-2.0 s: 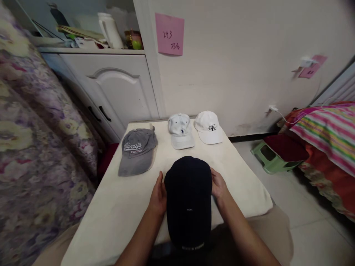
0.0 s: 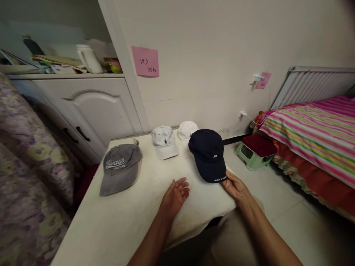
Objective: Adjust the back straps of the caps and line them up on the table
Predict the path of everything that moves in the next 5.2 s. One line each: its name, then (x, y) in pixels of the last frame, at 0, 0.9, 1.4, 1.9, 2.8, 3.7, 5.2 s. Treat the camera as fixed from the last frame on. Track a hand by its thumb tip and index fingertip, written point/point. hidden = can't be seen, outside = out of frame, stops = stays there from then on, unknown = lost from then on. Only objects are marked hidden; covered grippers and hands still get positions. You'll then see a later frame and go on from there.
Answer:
navy baseball cap: (208, 154) (214, 170) (214, 171) (215, 172) (214, 180) stops
left hand: (176, 180)/(184, 180) (180, 182)/(184, 182) (181, 183)/(184, 182) (182, 186)/(184, 184) (184, 198)/(187, 197) outside outside
right hand: (225, 172)/(222, 166) (235, 186)/(237, 178) (238, 189)/(239, 181) (239, 191)/(241, 184) (240, 207)/(242, 206) outside (194, 252)/(194, 251)

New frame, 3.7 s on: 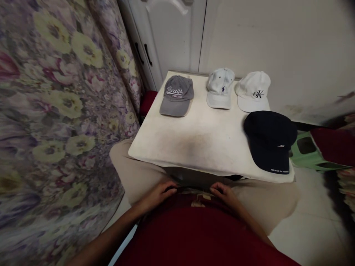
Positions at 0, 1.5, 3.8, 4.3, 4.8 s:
left hand: (176, 193)/(179, 191) (195, 179)/(190, 182) unknown
right hand: (210, 190)/(211, 193) (220, 177)/(218, 177) (212, 185)/(206, 187) (210, 186)/(208, 186) (207, 183)/(209, 187)

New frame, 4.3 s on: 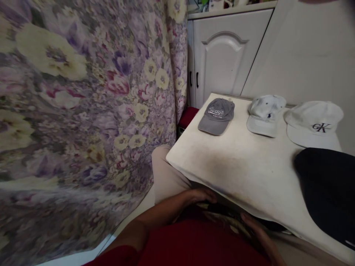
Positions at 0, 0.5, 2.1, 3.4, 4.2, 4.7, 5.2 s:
gray "Always" baseball cap: (217, 116) (217, 116) (217, 116) (218, 105) (239, 146) (236, 182) (240, 181)
right hand: (240, 218)/(237, 216) (238, 212)/(238, 218) (231, 167)/(230, 174) (230, 166)/(231, 172) (276, 165)/(260, 158) (266, 177)/(261, 173) (294, 186)/(284, 180)

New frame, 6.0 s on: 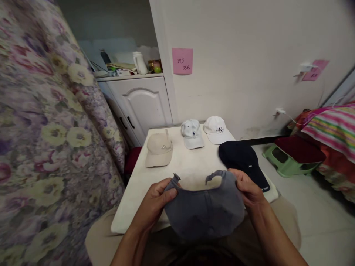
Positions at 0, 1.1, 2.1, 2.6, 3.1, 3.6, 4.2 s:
gray "Always" baseball cap: (204, 211) (201, 213) (196, 232) (195, 233) (192, 236) (194, 236) (195, 235)
left hand: (179, 190)/(181, 192) (183, 182)/(185, 188) (184, 198)/(190, 202) (187, 201)/(189, 204) (179, 197)/(181, 204) (181, 199)/(180, 206) (188, 201)/(187, 208)
right hand: (237, 185)/(227, 182) (221, 159)/(212, 164) (185, 200)/(191, 193) (184, 196)/(190, 195) (194, 180)/(187, 188) (200, 177)/(197, 190) (193, 190)/(198, 202)

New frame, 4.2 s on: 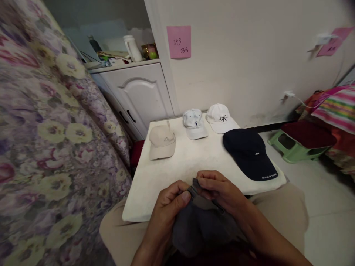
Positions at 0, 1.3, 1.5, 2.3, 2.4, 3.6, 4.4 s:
gray "Always" baseball cap: (202, 225) (202, 227) (202, 226) (198, 176) (200, 173) (202, 191) (202, 192)
left hand: (193, 193)/(192, 199) (194, 192)/(195, 200) (195, 193)/(192, 201) (191, 141)/(188, 148) (195, 150)/(191, 157) (197, 180)/(195, 188) (200, 184)/(196, 190)
right hand: (198, 181)/(204, 193) (199, 188)/(205, 191) (198, 190)/(204, 192) (202, 143)/(204, 143) (202, 151)/(204, 151) (201, 182)/(202, 183) (205, 185)/(207, 186)

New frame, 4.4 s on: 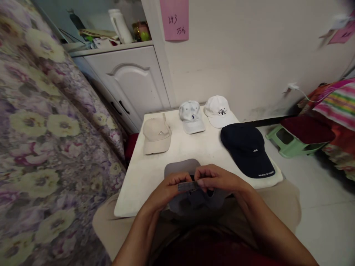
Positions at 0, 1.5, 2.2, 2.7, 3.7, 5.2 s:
left hand: (193, 186)/(189, 191) (190, 181)/(195, 189) (190, 184)/(195, 185) (196, 184)/(197, 186) (193, 184)/(195, 183) (190, 186)/(190, 179)
right hand: (198, 186)/(200, 187) (195, 183)/(200, 184) (196, 176)/(201, 179) (196, 181)/(189, 180) (191, 173)/(191, 176) (190, 177)/(195, 178)

